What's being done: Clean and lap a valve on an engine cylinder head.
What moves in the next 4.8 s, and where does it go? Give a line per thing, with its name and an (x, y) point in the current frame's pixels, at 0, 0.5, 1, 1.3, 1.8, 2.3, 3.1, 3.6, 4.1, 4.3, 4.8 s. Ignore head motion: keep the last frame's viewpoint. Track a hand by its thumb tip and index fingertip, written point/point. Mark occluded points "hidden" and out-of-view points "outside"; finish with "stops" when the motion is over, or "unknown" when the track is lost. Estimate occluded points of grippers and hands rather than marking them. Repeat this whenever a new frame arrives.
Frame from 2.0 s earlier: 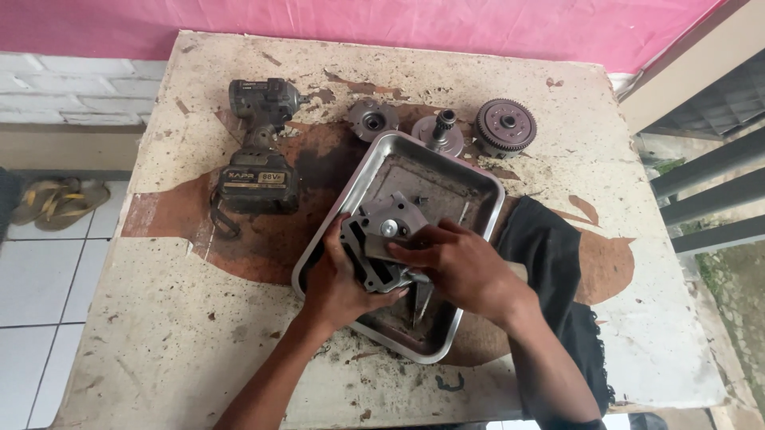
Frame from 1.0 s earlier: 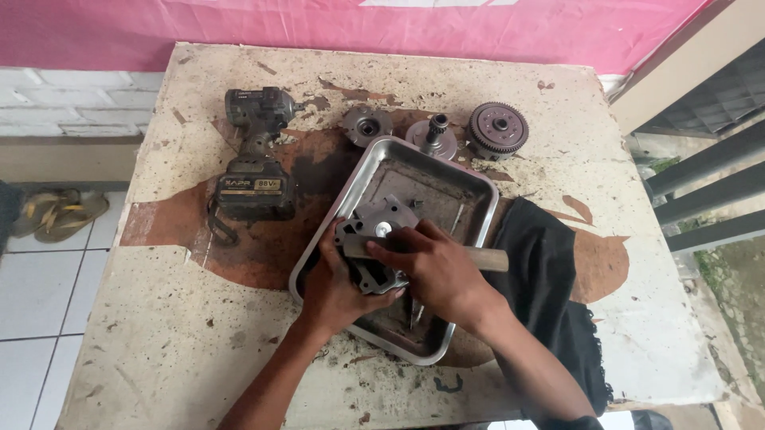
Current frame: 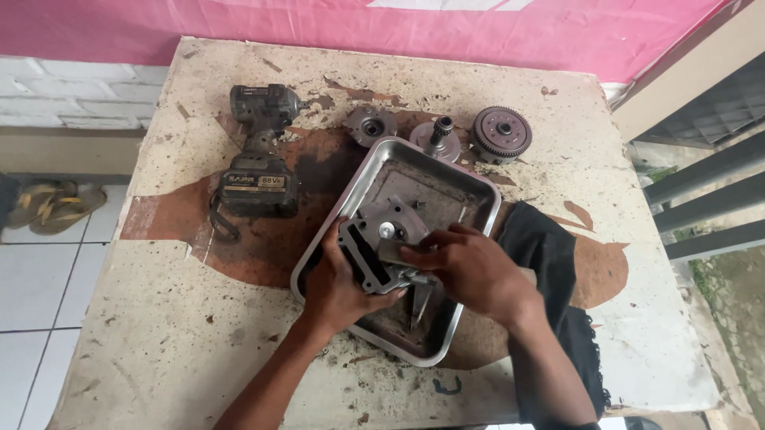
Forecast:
flat grey abrasive stone bar: (457, 264) (471, 263) (480, 260) (437, 255) (449, 256) (441, 253) (452, 262) (464, 257) (458, 260) stops
right hand: (423, 268)/(395, 258) (443, 264)/(416, 262) (450, 264)/(418, 258) (387, 268)/(374, 253) (408, 260)/(383, 247) (409, 263)/(373, 246) (417, 269)/(387, 255) (426, 260)/(403, 250) (420, 263)/(397, 253) (419, 273)/(403, 265) (425, 268)/(401, 255)

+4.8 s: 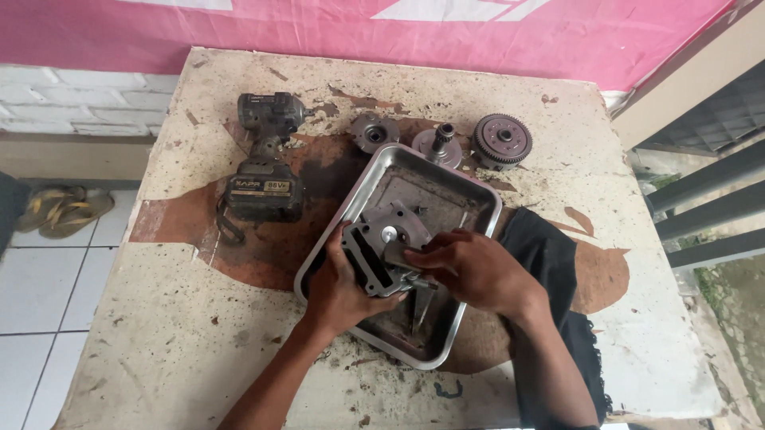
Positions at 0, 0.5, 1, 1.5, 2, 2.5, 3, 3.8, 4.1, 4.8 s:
flat grey abrasive stone bar: (461, 268) (467, 263) (463, 262) (459, 259) (451, 259) (438, 262) (448, 267) (467, 272) (470, 269) (485, 259)
right hand: (425, 271)/(401, 258) (436, 267)/(408, 257) (432, 267)/(406, 259) (424, 265)/(394, 257) (416, 265)/(393, 258) (400, 265)/(371, 251) (412, 263)/(376, 247) (431, 277)/(398, 263) (430, 268)/(402, 254) (447, 265)/(417, 256)

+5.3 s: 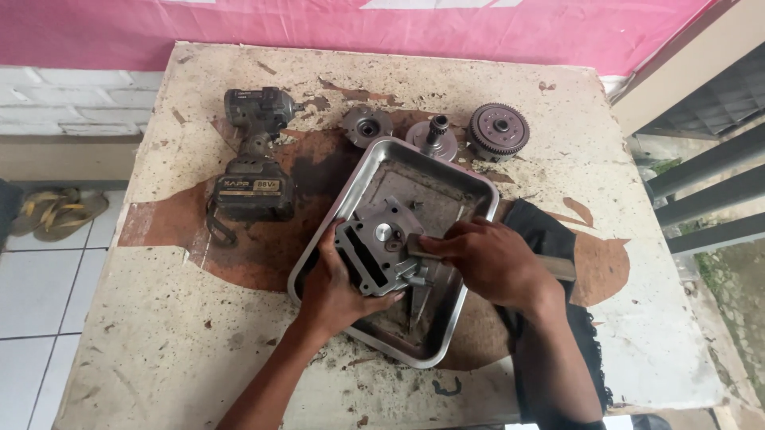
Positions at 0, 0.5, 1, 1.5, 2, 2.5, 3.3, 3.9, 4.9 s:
flat grey abrasive stone bar: (491, 257) (473, 239) (470, 238) (450, 244) (451, 239) (431, 246) (466, 230) (457, 229) (441, 223)
right hand: (443, 258)/(411, 247) (443, 246)/(412, 241) (439, 250)/(408, 246) (420, 256)/(388, 253) (419, 251)/(381, 237) (396, 263)/(374, 244) (439, 243)/(419, 228) (428, 246)/(407, 231) (409, 249)/(397, 223)

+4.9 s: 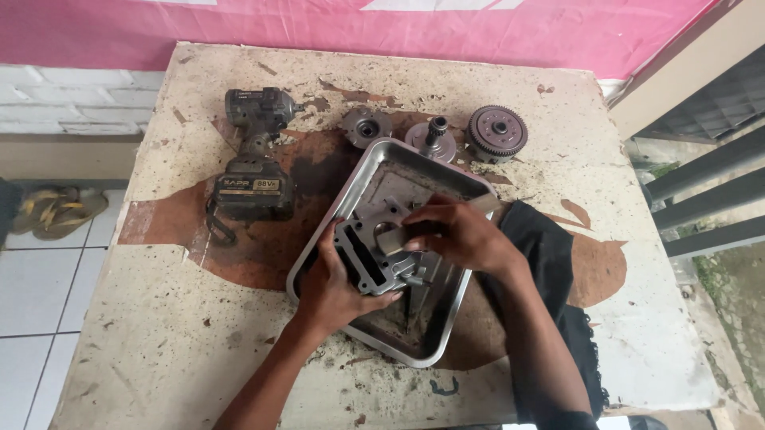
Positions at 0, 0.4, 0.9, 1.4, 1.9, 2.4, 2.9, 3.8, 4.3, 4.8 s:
flat grey abrasive stone bar: (438, 223) (410, 242) (415, 239) (446, 238) (455, 234) (456, 230) (456, 232) (426, 241) (428, 243) (434, 246)
right hand: (406, 249)/(394, 223) (374, 272)/(367, 252) (381, 264)/(373, 246) (408, 252)/(401, 241) (414, 248)/(413, 232) (418, 240)/(415, 228) (421, 238)/(417, 228) (391, 262)/(380, 244) (394, 262)/(380, 246) (395, 263)/(387, 252)

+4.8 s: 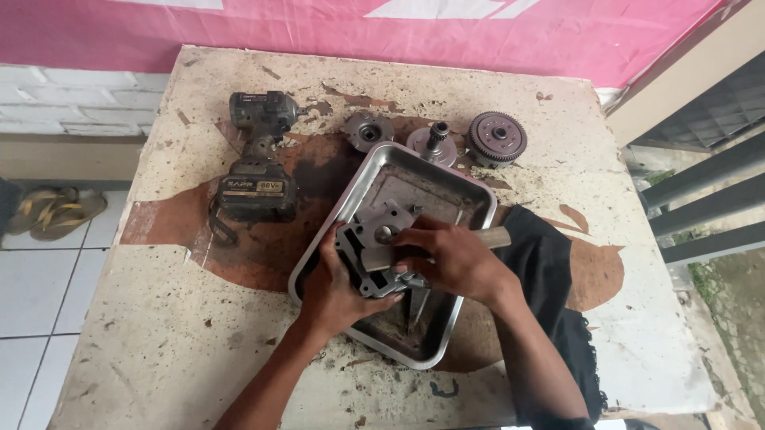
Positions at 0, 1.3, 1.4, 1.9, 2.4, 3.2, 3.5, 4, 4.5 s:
flat grey abrasive stone bar: (436, 247) (449, 233) (458, 230) (459, 232) (446, 236) (452, 240) (460, 237) (459, 234) (460, 230)
right hand: (398, 264)/(389, 253) (415, 251)/(400, 233) (428, 242)/(412, 227) (425, 246)/(408, 228) (418, 251)/(394, 234) (418, 255)/(398, 239) (420, 250)/(411, 234) (424, 242)/(409, 226) (425, 242)/(411, 229)

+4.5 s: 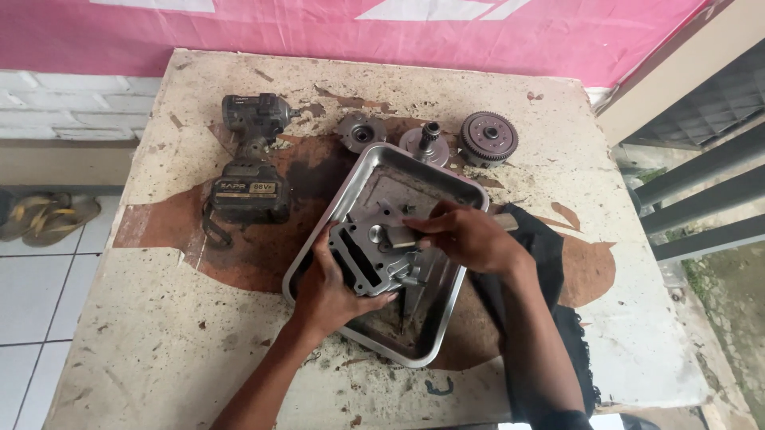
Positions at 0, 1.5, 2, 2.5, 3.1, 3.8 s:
flat grey abrasive stone bar: (453, 229) (437, 241) (441, 241) (435, 237) (431, 232) (461, 229)
right hand: (419, 242)/(405, 230) (398, 267)/(383, 245) (407, 262)/(381, 242) (399, 266)/(380, 247) (386, 273)/(373, 248) (413, 250)/(402, 233)

